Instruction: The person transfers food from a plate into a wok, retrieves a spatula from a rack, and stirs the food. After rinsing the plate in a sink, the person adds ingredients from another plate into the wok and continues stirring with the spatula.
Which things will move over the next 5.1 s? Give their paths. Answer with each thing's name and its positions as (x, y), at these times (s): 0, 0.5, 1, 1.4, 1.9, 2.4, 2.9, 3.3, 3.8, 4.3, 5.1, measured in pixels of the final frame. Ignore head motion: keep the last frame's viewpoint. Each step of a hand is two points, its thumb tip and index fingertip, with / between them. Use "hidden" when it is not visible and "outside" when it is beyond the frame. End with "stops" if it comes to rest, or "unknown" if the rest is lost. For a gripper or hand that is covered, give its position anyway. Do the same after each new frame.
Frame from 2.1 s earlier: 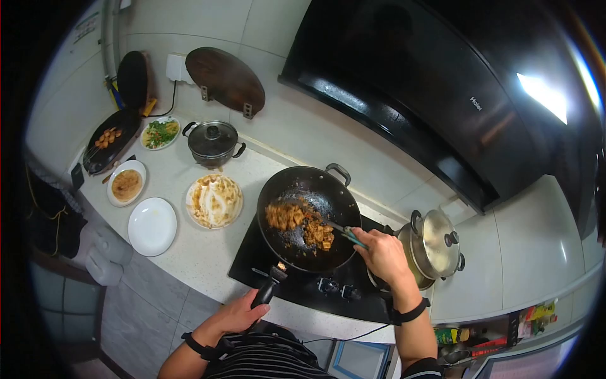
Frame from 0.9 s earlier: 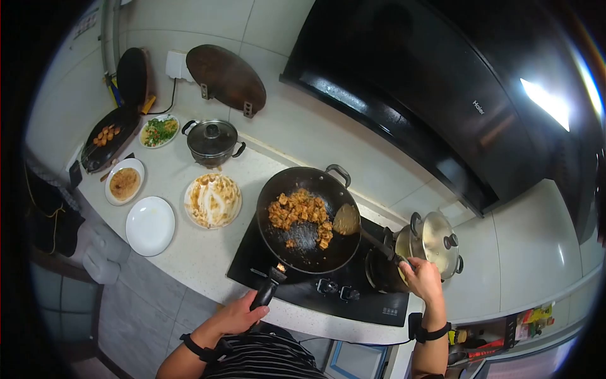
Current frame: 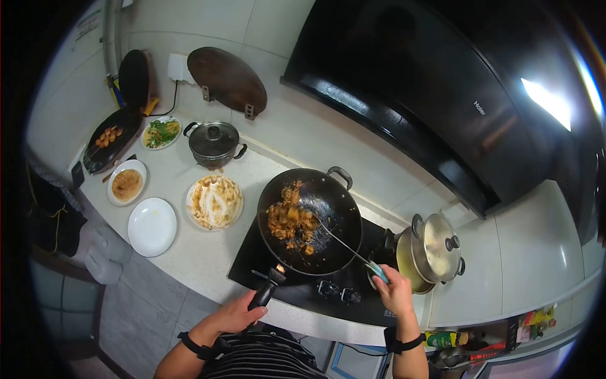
metal spatula with teal handle: (348, 248) (340, 225) (367, 253) (363, 265) (352, 225) (373, 264) (343, 249) (326, 233) (358, 216) (351, 213) (337, 233)
right hand: (376, 277)/(379, 270) (357, 252)/(361, 239) (412, 286)/(411, 270) (398, 290)/(399, 274) (369, 258)/(374, 245) (420, 297)/(419, 278) (374, 278)/(377, 262) (364, 250)/(371, 245) (396, 229)/(399, 231) (378, 244)/(383, 231) (361, 267)/(359, 250)

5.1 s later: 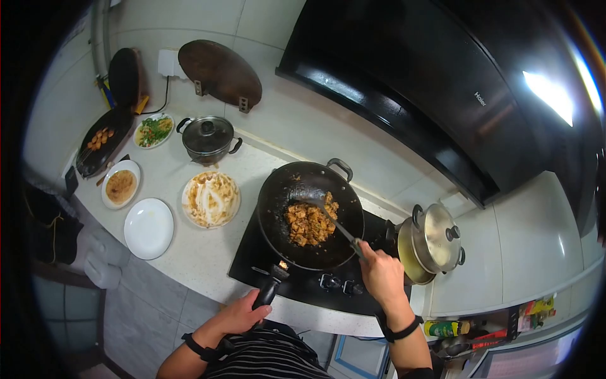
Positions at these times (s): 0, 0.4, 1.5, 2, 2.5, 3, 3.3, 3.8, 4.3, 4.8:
metal spatula with teal handle: (339, 227) (355, 226) (389, 250) (373, 257) (383, 223) (375, 236) (353, 255) (369, 249) (346, 251) (345, 255)
left hand: (269, 309)/(264, 304) (270, 309)/(265, 305) (272, 309)/(267, 305) (277, 314)/(273, 308) (277, 312)/(272, 308) (276, 312)/(272, 307) (277, 313)/(272, 307) (276, 313)/(274, 307) (250, 284)/(257, 286) (196, 220)/(198, 221)
right hand: (365, 261)/(363, 244) (376, 259)/(377, 243) (435, 274)/(431, 260) (421, 274)/(413, 259) (412, 246)/(417, 241) (421, 265)/(423, 248) (393, 284)/(392, 269) (393, 282)/(393, 278) (368, 282)/(365, 280) (387, 325)/(384, 322)

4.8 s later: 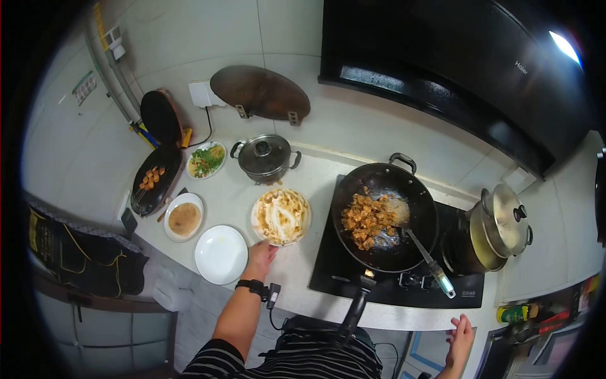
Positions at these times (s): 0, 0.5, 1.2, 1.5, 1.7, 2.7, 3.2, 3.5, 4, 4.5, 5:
sauce-stained white plate: (281, 216) (285, 221) (261, 259) (441, 333) (481, 362) outside outside outside outside outside (448, 334)
left hand: (269, 239)/(270, 239) (272, 245)/(273, 239) (226, 298)/(232, 297) (410, 352)/(421, 341) (468, 358)/(469, 353) outside outside outside outside outside (405, 340)/(406, 334)
right hand: (464, 318)/(461, 315) (441, 354)/(438, 352) (455, 365)/(454, 360) outside outside outside outside outside outside outside outside

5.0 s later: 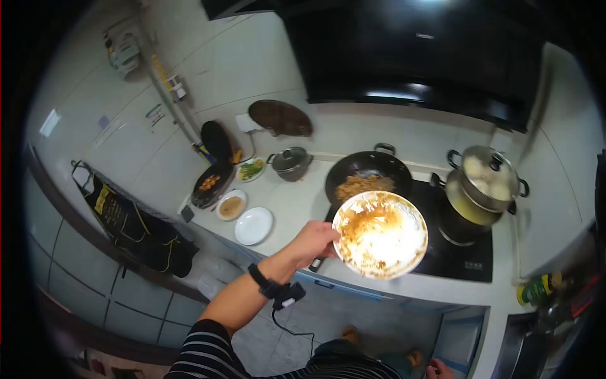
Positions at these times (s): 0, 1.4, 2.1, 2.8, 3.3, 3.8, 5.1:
metal spatula with teal handle: hidden (399, 210) (400, 197) (379, 196) (382, 203) (387, 177) (391, 197)
sauce-stained white plate: (380, 234) (296, 185) (297, 205) stops
left hand: (341, 236)/(348, 238) (279, 201)/(281, 200) (286, 217)/(288, 220) (337, 249)/(342, 252) (339, 249)/(343, 253) (340, 250)/(341, 254) (332, 250)/(339, 253)
right hand: (430, 367)/(433, 360) (414, 226)/(423, 221) (403, 210)/(407, 212) (392, 202)/(385, 189) (396, 207)/(391, 192) (388, 188)/(386, 173) (402, 203)/(399, 186)

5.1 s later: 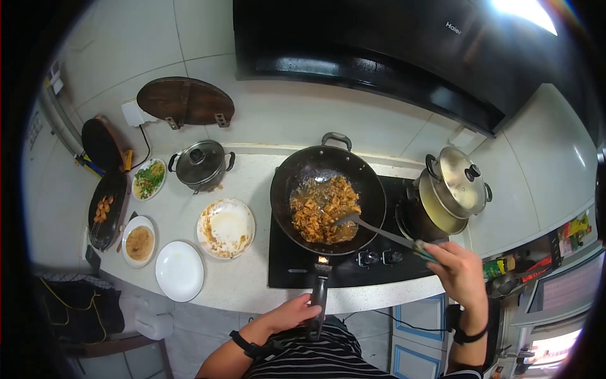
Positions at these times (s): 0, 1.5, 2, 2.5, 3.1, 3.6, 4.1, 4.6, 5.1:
metal spatula with teal handle: (386, 234) (348, 223) stops
handful of chopped green peppers: hidden hidden hidden hidden hidden hidden (150, 177) (141, 169) (193, 167)

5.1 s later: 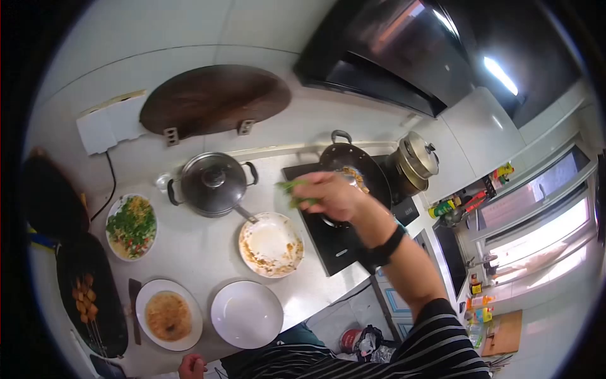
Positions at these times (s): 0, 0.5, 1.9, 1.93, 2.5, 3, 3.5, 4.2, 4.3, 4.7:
handful of chopped green peppers: (294, 191) (389, 166) hidden hidden hidden hidden hidden hidden hidden hidden
handful of chopped garlic and chili: hidden hidden hidden hidden (118, 242) (123, 249) (126, 251) (120, 225) (122, 210) (179, 181)
left hand: (199, 360)/(200, 355) (265, 352)/(259, 345) outside/(186, 378) outside/(185, 378) outside/(179, 375) outside/(178, 376) outside/(181, 377) outside outside outside/(191, 375)
right hand: (288, 194)/(282, 192) (387, 171)/(384, 165) (133, 249)/(137, 227) (132, 250)/(137, 227) (116, 249)/(116, 232) (126, 257)/(118, 248) (126, 265)/(126, 254) (114, 222)/(123, 224) (116, 203)/(122, 209) (173, 146)/(177, 161)

